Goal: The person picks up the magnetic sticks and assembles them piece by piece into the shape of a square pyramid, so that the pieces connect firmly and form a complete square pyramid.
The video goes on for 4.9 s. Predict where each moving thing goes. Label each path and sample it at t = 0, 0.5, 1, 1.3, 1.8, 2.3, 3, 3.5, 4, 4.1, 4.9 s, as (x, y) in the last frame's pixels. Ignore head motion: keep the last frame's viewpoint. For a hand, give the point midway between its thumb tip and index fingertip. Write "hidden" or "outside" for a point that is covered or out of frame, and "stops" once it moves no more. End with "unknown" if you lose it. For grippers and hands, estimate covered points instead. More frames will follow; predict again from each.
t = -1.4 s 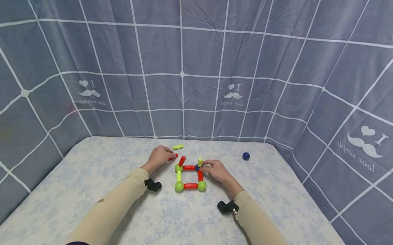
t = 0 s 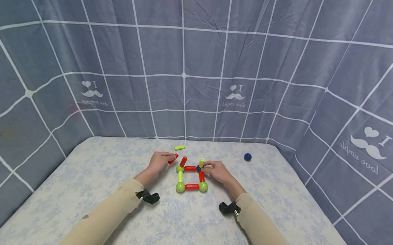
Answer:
red magnetic stick: (173, 159) (175, 163) (181, 170) (183, 173) (185, 176) (184, 177) (182, 178) (177, 171) (179, 164) (180, 163) (185, 161)
left hand: (173, 157) (175, 161) (180, 167) (182, 171) (183, 173) (181, 174) (181, 185) (175, 178) (175, 169) (175, 168) (180, 165)
right hand: (199, 169) (199, 168) (199, 168) (199, 168) (199, 168) (199, 168) (199, 167) (200, 170) (203, 177) (203, 178) (204, 184)

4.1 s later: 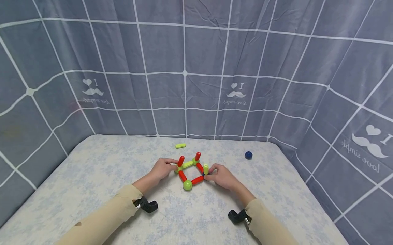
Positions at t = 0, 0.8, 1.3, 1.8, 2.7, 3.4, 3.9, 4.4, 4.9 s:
left hand: (176, 166) (181, 163) (181, 163) (181, 163) (179, 147) (178, 145) (175, 148) (171, 153) (174, 153)
right hand: (204, 176) (205, 182) (206, 166) (201, 164) stops

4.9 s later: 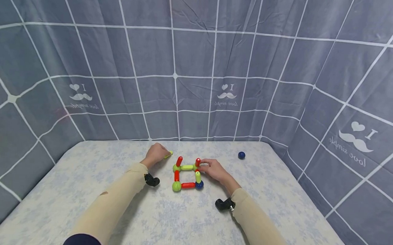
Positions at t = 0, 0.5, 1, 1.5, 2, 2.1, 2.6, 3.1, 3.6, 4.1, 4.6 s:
lime green magnetic stick: (168, 154) (169, 155) (169, 155) (169, 156) (169, 159) (170, 160) (172, 169) (176, 176) stops
left hand: (166, 156) (167, 156) (168, 153) (167, 153) (167, 156) (168, 158) (171, 166) (174, 174) (176, 174) stops
right hand: (194, 166) (194, 166) (194, 167) (194, 167) (194, 167) (194, 167) (194, 167) (194, 167) (194, 167) (198, 168) (195, 182)

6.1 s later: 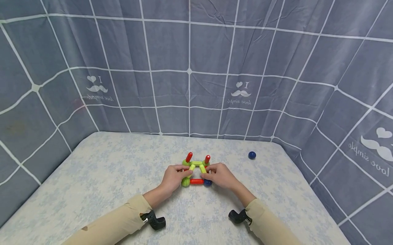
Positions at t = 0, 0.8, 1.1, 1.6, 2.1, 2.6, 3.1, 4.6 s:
left hand: (190, 170) (185, 158) (188, 156) (190, 160) (189, 163) (189, 164) (190, 164) (183, 165)
right hand: (200, 176) (207, 160) (205, 160) (201, 161) (198, 162) (198, 163) (198, 164) (201, 161)

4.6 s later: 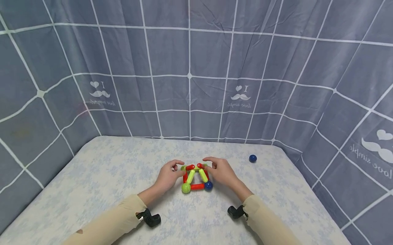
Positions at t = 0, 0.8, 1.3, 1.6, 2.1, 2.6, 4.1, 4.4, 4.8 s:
dark blue magnetic ball: (252, 159) (252, 159) (252, 159) (252, 159) (252, 158) (252, 158) (226, 157) (218, 157) (207, 158)
left hand: (183, 168) (185, 184) stops
right hand: (202, 164) (226, 157) (238, 154) (246, 152) (251, 155) (251, 158) (224, 155) (215, 156) (204, 159)

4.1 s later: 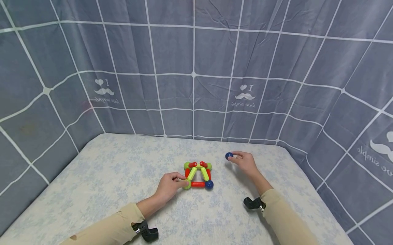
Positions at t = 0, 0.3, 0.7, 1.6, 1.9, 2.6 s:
dark blue magnetic ball: (229, 157) (221, 157) (210, 158) (200, 163) stops
right hand: (228, 155) (218, 156) (207, 158) (196, 163) stops

